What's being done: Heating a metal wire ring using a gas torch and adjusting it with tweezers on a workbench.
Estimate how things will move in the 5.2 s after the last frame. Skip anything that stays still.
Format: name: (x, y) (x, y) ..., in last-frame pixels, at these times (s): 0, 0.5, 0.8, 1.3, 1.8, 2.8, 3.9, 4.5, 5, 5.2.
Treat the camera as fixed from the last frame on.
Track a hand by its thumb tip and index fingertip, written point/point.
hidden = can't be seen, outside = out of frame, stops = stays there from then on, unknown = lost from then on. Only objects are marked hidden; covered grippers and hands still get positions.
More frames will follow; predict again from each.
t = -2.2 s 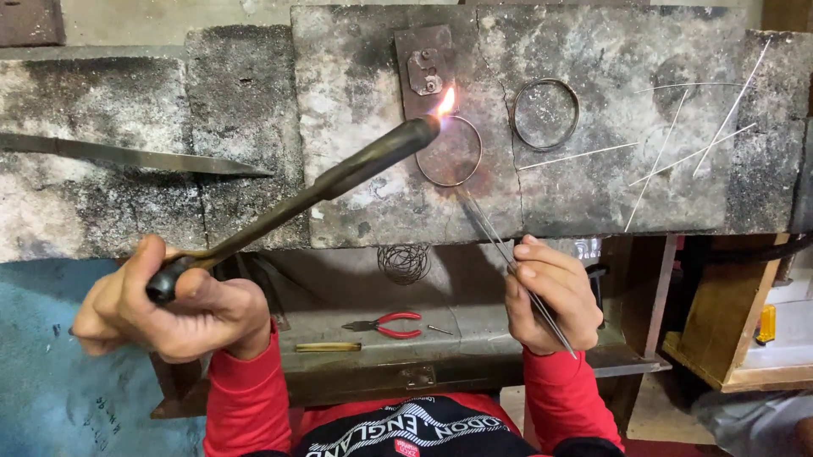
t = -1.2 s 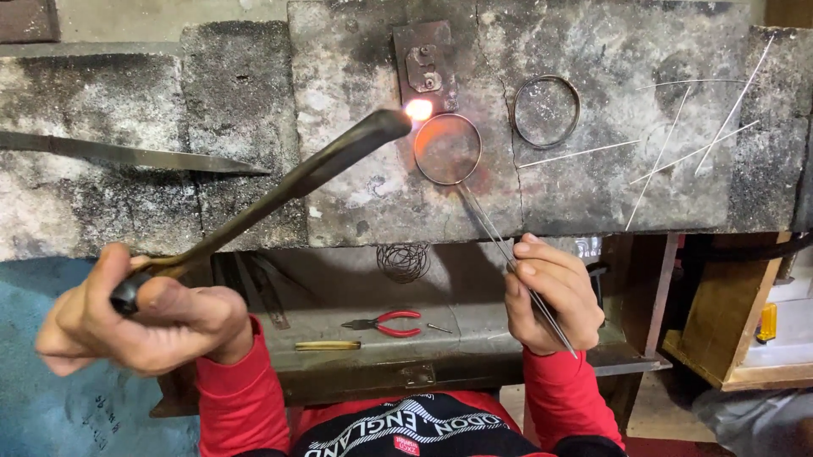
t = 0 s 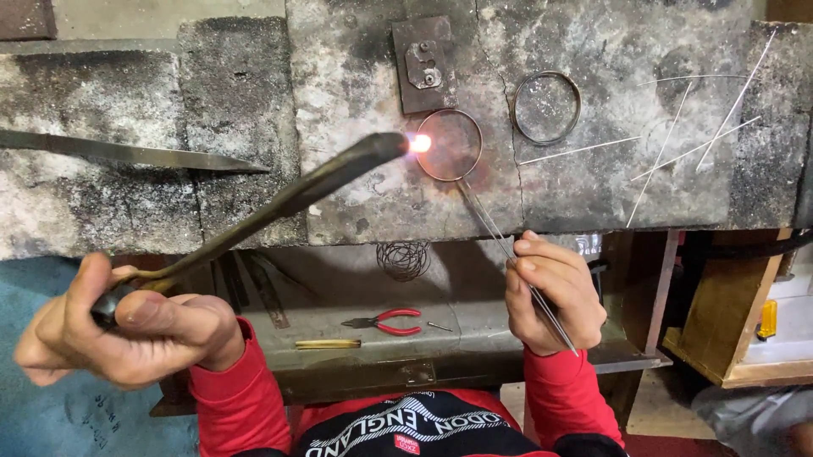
gas torch: (252, 221) (272, 231) (289, 236) (316, 237) (251, 219) (331, 203) (334, 218) (308, 227) (287, 219) (306, 225)
left hand: (129, 304)/(102, 261) (146, 305)/(126, 254) (157, 307)/(145, 254) (193, 305)/(171, 254) (124, 301)/(105, 257) (213, 277)/(185, 229) (209, 288)/(187, 238) (180, 289)/(171, 246) (171, 291)/(156, 251) (193, 297)/(176, 255)

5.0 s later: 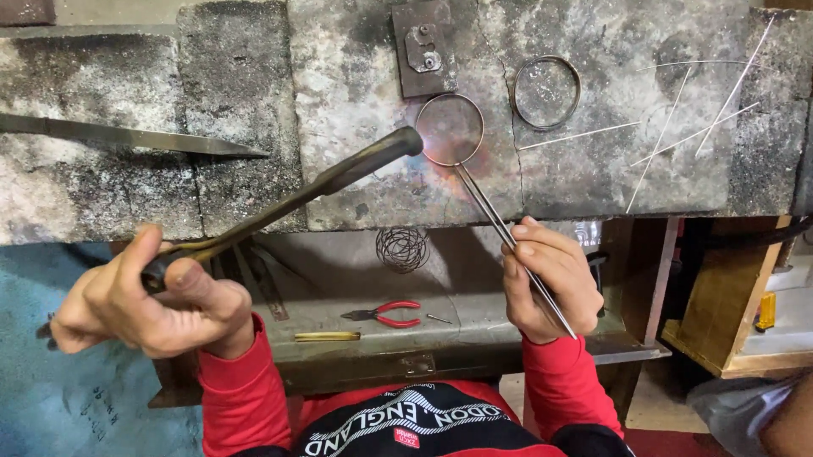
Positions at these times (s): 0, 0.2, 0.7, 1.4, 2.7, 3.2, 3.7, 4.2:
gas torch: (287, 204) (306, 210) (270, 200) (312, 199) (183, 180) (122, 185) (163, 186) (260, 199)
long metal tweezers: (516, 251) (517, 254) (515, 251) (508, 251) (486, 247) (484, 244) (579, 213) (520, 261)
metal wire ring: (450, 129) (449, 128) (448, 128) (449, 127) (448, 127) (451, 127) (441, 131) (433, 135)
left hand: (171, 272)/(156, 234) (193, 278)/(176, 238) (158, 302)/(136, 252) (222, 261)/(192, 224) (77, 311)/(80, 257) (31, 326)/(31, 276) (54, 317)/(66, 263) (133, 293)/(111, 232)
right hand: (513, 254)/(521, 251) (510, 255)/(522, 252) (510, 260)/(513, 258) (503, 253)/(504, 255) (476, 240)/(477, 237) (472, 233)/(472, 234) (572, 208)/(570, 193) (518, 262)/(521, 256)

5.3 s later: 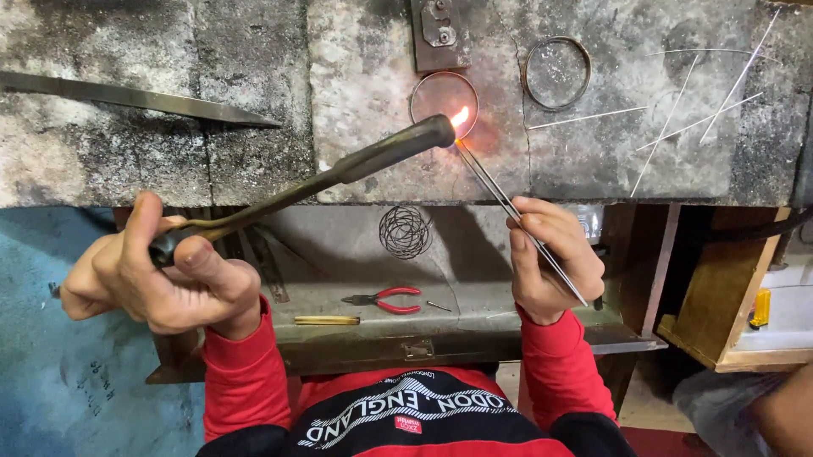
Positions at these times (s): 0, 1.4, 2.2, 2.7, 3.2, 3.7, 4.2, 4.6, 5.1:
gas torch: (305, 188) (273, 166) (271, 176) (270, 160) (260, 176) (296, 198) (256, 169) (251, 164) (263, 178)
left hand: (185, 251)/(151, 200) (162, 254)/(119, 211) (157, 257)/(121, 214) (171, 251)/(116, 209) (144, 267)/(95, 219) (167, 268)/(136, 215) (143, 262)/(99, 214) (138, 261)/(91, 213) (138, 260)/(101, 215)

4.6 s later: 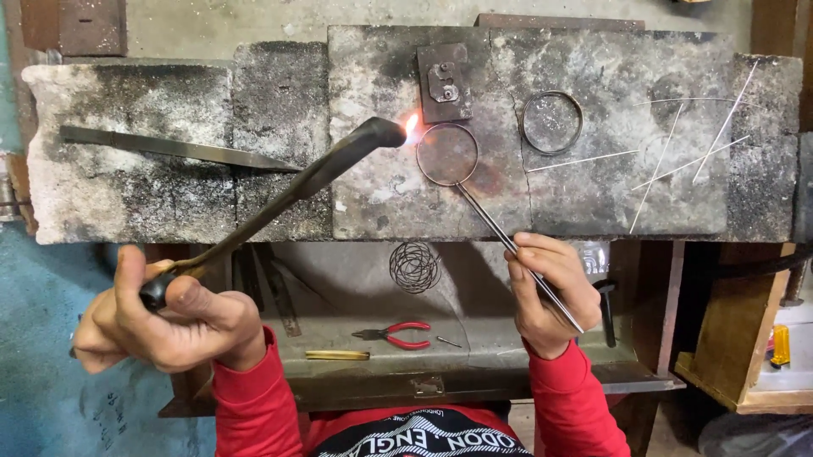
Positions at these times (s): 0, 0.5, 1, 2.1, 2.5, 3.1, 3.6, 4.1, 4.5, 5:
gas torch: (274, 207) (284, 219) (295, 229) (285, 210) (305, 224) (242, 195) (324, 212) (337, 226) (342, 225) (369, 196)
long metal tweezers: (520, 258) (520, 257) (520, 256) (520, 256) (529, 259) (541, 232) (540, 262) (531, 260) stops
left hand: (174, 294)/(134, 251) (172, 293)/(142, 252) (180, 295)/(158, 255) (182, 291)/(148, 251) (191, 289)/(170, 247) (142, 301)/(104, 256) (220, 284)/(193, 237) (230, 285)/(204, 241) (238, 281)/(211, 238) (259, 263)/(222, 216)
right hand: (514, 258)/(522, 256) (515, 256)/(522, 257) (515, 256)/(523, 255) (515, 257)/(522, 256) (522, 263)/(531, 256) (536, 222)/(535, 220) (534, 265)/(544, 261) (528, 260)/(534, 258) stops

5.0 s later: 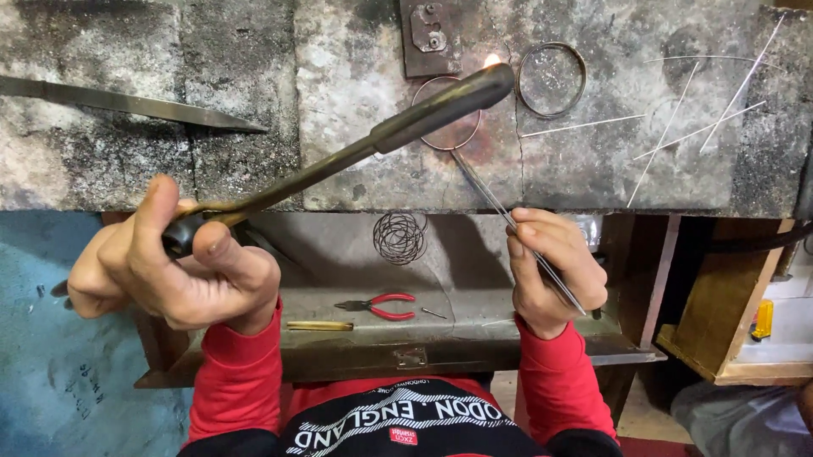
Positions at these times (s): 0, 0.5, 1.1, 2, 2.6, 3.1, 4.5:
gas torch: (338, 161) (334, 176) (314, 194) (271, 198) (249, 189) (321, 179) (278, 200)
left hand: (204, 239)/(164, 183) (191, 251)/(158, 195) (178, 272)/(141, 209) (132, 280)/(93, 226) (108, 280)/(57, 226) (175, 260)/(134, 201) (142, 281)/(107, 225)

